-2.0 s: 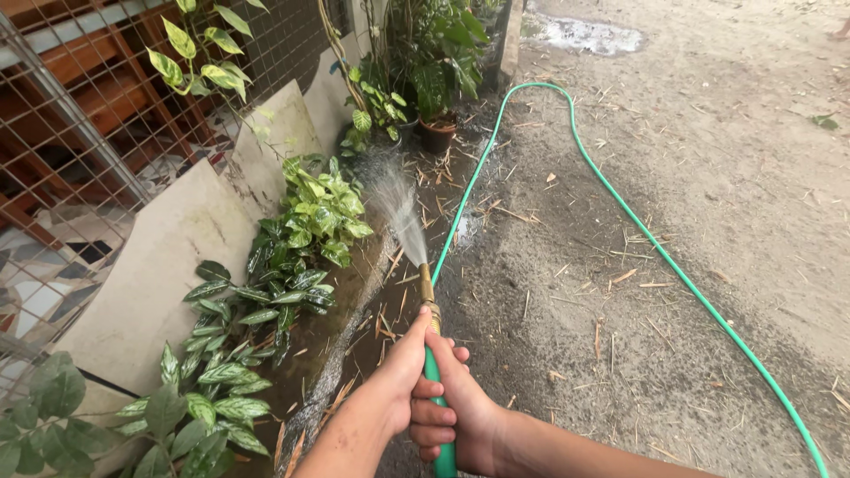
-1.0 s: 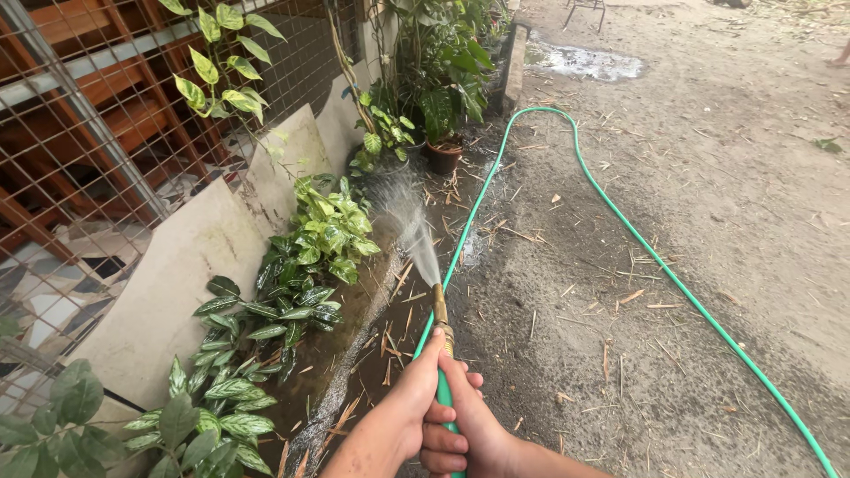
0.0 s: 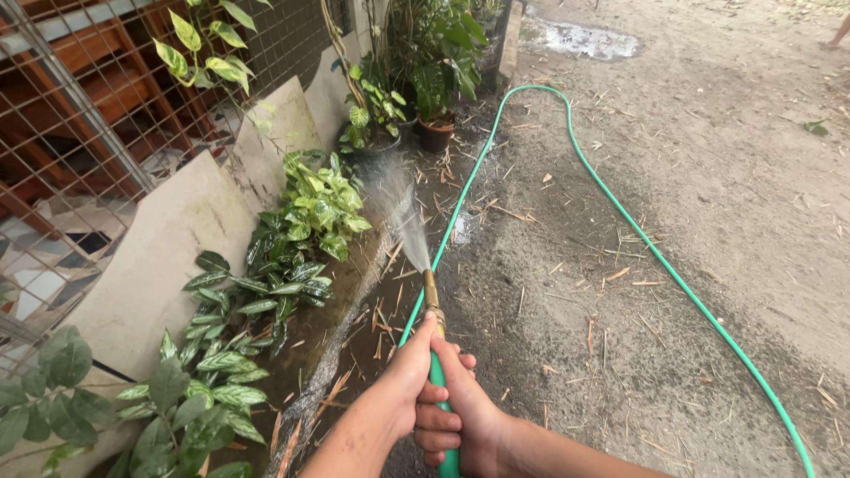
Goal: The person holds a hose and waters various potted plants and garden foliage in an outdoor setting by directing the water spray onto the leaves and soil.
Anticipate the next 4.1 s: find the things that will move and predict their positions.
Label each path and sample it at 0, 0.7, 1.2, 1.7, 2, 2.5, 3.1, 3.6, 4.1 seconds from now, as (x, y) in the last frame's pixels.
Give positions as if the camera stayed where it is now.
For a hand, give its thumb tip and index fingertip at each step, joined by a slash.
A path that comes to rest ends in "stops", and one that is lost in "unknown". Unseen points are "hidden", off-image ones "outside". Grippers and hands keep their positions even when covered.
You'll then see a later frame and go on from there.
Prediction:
left hand: (428, 313)/(458, 353) (435, 301)/(473, 353) (438, 299)/(475, 349) (438, 299)/(475, 354) (433, 305)/(470, 359) (440, 312)/(477, 368) (435, 321)/(462, 367) (430, 314)/(464, 366) (430, 311)/(466, 364)
right hand: (439, 335)/(450, 403) (446, 321)/(455, 383) (449, 318)/(458, 381) (449, 323)/(457, 386) (445, 326)/(453, 389) (450, 333)/(460, 396) (446, 342)/(453, 409) (439, 334)/(448, 397) (438, 331)/(448, 393)

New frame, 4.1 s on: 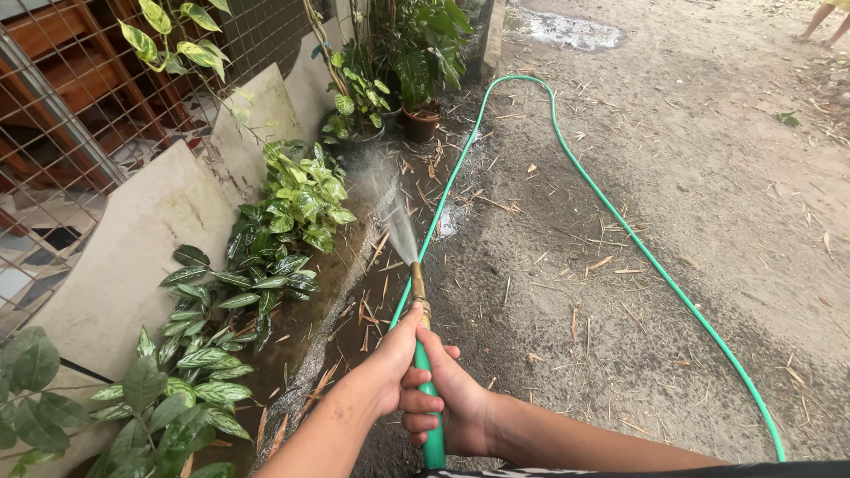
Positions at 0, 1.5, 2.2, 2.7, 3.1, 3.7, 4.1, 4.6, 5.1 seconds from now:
green garden hose with brass nozzle: (420, 297) (416, 300) (416, 299) (413, 300) (419, 293) (434, 286) (427, 288) (424, 292) (423, 296)
left hand: (415, 302)/(452, 354) (412, 303)/(448, 354) (411, 305)/(449, 361) (410, 306)/(440, 356) (416, 299)/(447, 353) (431, 295)/(464, 352) (426, 295)/(452, 350) (421, 299)/(442, 346) (420, 304)/(443, 349)

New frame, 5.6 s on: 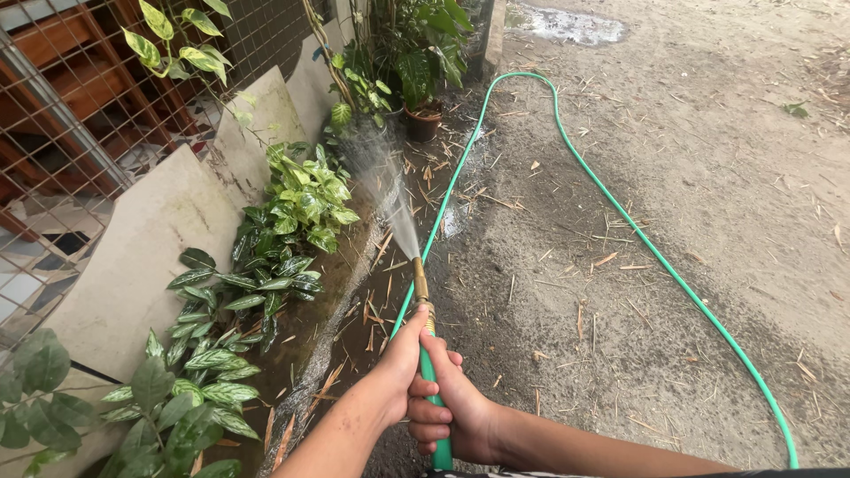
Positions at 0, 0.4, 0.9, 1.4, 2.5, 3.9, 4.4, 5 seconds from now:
green garden hose with brass nozzle: (422, 296) (423, 293) (425, 286) (439, 281) stops
left hand: (418, 305)/(444, 350) (420, 301)/(444, 346) (422, 294)/(443, 340) (434, 288)/(456, 335) (433, 294)/(453, 342) (430, 299)/(449, 345) (431, 296)/(452, 343) (433, 295)/(454, 339)
right hand: (429, 331)/(443, 395) (430, 325)/(443, 392) (431, 319)/(442, 383) (443, 313)/(453, 377) (444, 321)/(451, 387) stops

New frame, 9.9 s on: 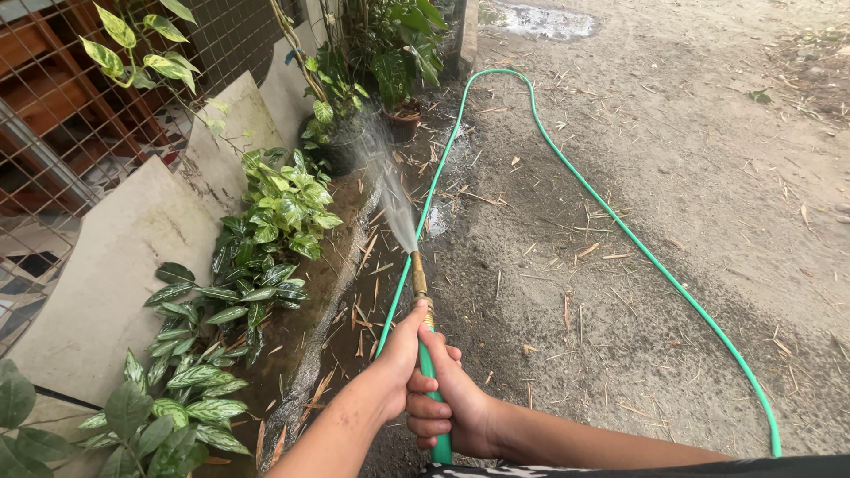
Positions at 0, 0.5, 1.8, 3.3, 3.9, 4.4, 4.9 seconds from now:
green garden hose with brass nozzle: (421, 291) (421, 292) (422, 291) (537, 179) (546, 124) (508, 67) (486, 44)
left hand: (419, 297)/(440, 345) (418, 298)/(440, 345) (420, 298)/(445, 344) (534, 186)/(555, 216) (546, 128)/(567, 153) (506, 74)/(522, 95) (489, 48)/(506, 65)
right hand: (429, 324)/(439, 391) (430, 326)/(440, 392) (429, 324)/(442, 391) (551, 198)/(563, 236) (562, 142)/(577, 165) (517, 79)/(526, 96) (502, 60)/(512, 74)

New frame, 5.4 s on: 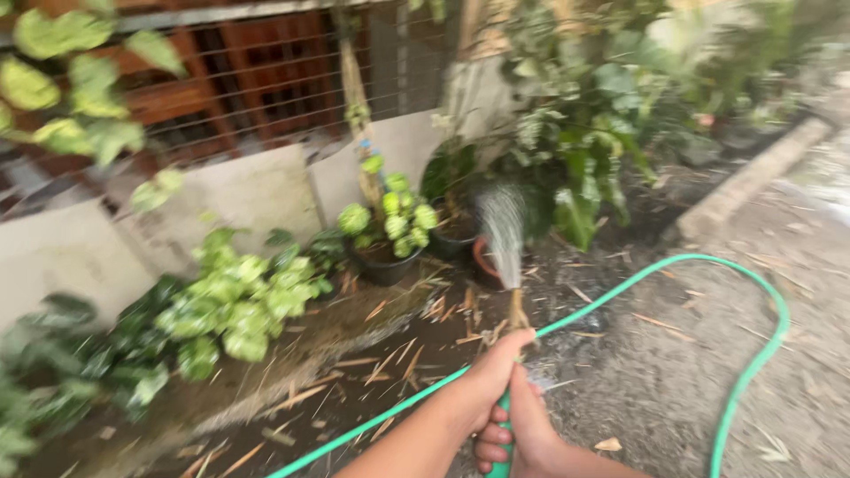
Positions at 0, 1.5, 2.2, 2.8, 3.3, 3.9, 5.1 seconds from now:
green garden hose with brass nozzle: (518, 323) (598, 369) (600, 365) (598, 370) (592, 371) (593, 377) (615, 386)
left hand: (526, 338)/(531, 381) (611, 412)/(608, 445) (615, 408)/(613, 442) (617, 416)/(613, 448) (611, 417)/(607, 448) (607, 425)/(607, 455) (629, 433)/(628, 466)
right hand: (514, 362)/(505, 421) (594, 411)/(578, 457) (597, 409)/(576, 442) (594, 411)/(579, 447) (586, 416)/(582, 475) (592, 423)/outside (613, 431)/outside

